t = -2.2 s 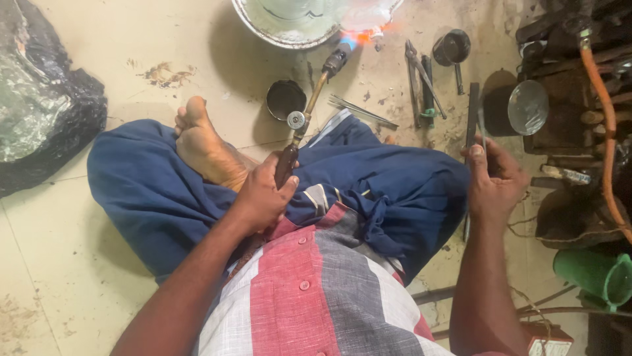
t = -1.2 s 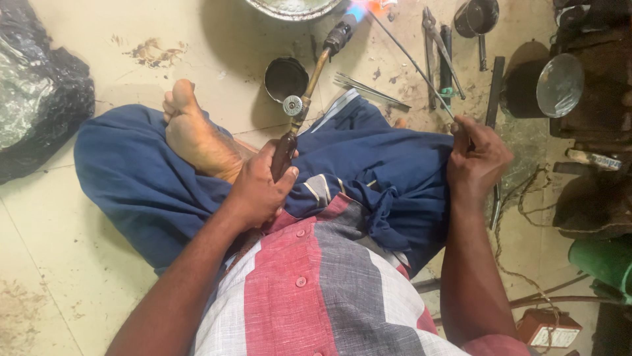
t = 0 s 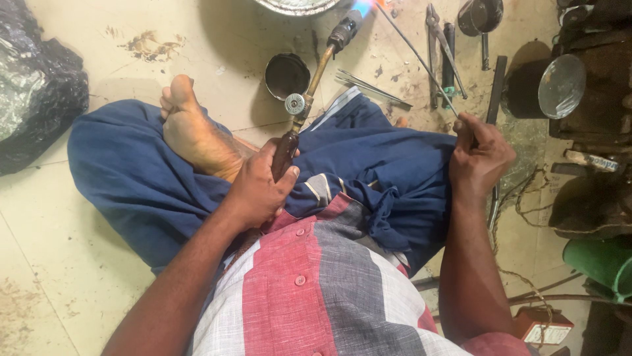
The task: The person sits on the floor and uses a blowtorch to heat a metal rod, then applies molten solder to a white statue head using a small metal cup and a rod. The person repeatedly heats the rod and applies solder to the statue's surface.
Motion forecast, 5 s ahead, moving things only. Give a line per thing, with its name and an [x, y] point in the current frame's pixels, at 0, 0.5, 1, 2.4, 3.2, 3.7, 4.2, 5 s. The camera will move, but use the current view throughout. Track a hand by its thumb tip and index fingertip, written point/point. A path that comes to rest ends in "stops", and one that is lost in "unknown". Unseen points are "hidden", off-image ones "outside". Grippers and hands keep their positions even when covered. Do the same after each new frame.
long thin metal rod: [418, 58] [419, 57] [418, 56] [420, 59] [424, 57] [435, 50] [424, 48] [422, 46]
right hand: [463, 122]/[464, 113] [463, 123]/[465, 113] [462, 122]/[463, 115] [462, 121]/[464, 114] [465, 121]/[464, 111] [480, 109]/[483, 107] [477, 97]/[481, 99] [475, 93]/[477, 94]

